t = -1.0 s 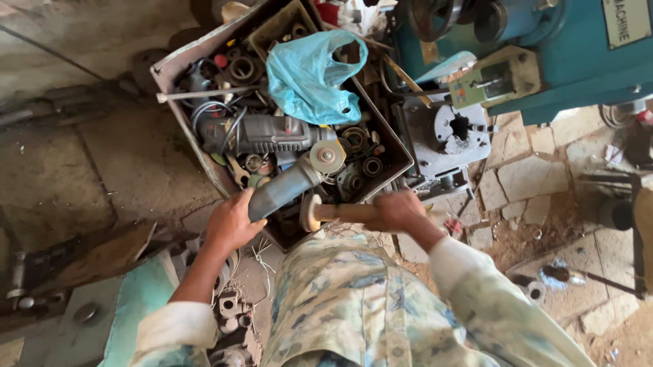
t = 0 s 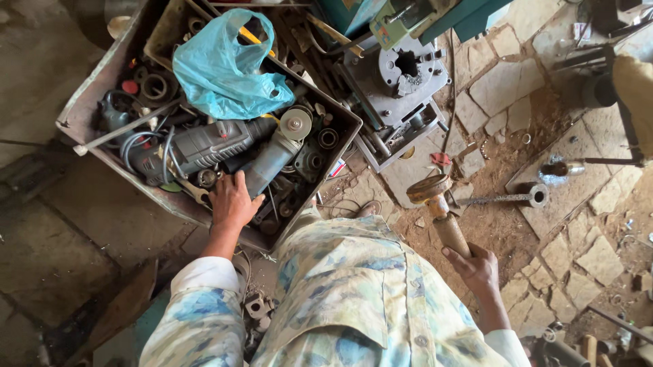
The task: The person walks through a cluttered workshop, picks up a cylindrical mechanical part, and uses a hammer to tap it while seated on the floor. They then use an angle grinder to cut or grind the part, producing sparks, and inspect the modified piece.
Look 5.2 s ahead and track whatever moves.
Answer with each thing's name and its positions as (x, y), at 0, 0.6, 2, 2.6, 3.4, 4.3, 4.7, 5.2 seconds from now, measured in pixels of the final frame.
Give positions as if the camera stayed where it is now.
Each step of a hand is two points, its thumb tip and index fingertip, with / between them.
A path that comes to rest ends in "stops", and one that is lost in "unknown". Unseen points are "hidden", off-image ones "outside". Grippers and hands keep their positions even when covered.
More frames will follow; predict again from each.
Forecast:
grey-blue angle grinder: (273, 157) (288, 166) hidden hidden hidden hidden hidden hidden
rusty cylindrical strut with flange and shiny rod: (454, 240) (453, 264) (510, 352) outside outside outside outside outside
left hand: (262, 198)/(240, 173) (436, 258)/(461, 244) (494, 325)/(511, 335) outside outside outside outside outside
right hand: (445, 252)/(456, 254) (439, 277)/(461, 261) outside outside outside outside outside outside

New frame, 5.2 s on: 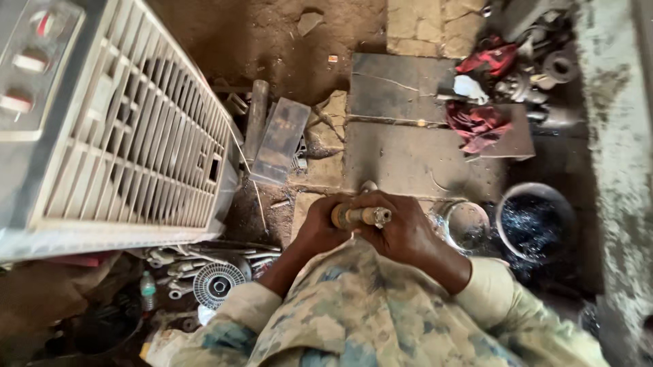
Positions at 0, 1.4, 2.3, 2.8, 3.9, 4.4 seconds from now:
rusty cylindrical strut with flange and shiny rod: (345, 216) outside outside outside outside outside
left hand: (355, 228)/(353, 207) outside outside outside outside outside
right hand: (350, 227)/(355, 208) outside outside outside outside outside

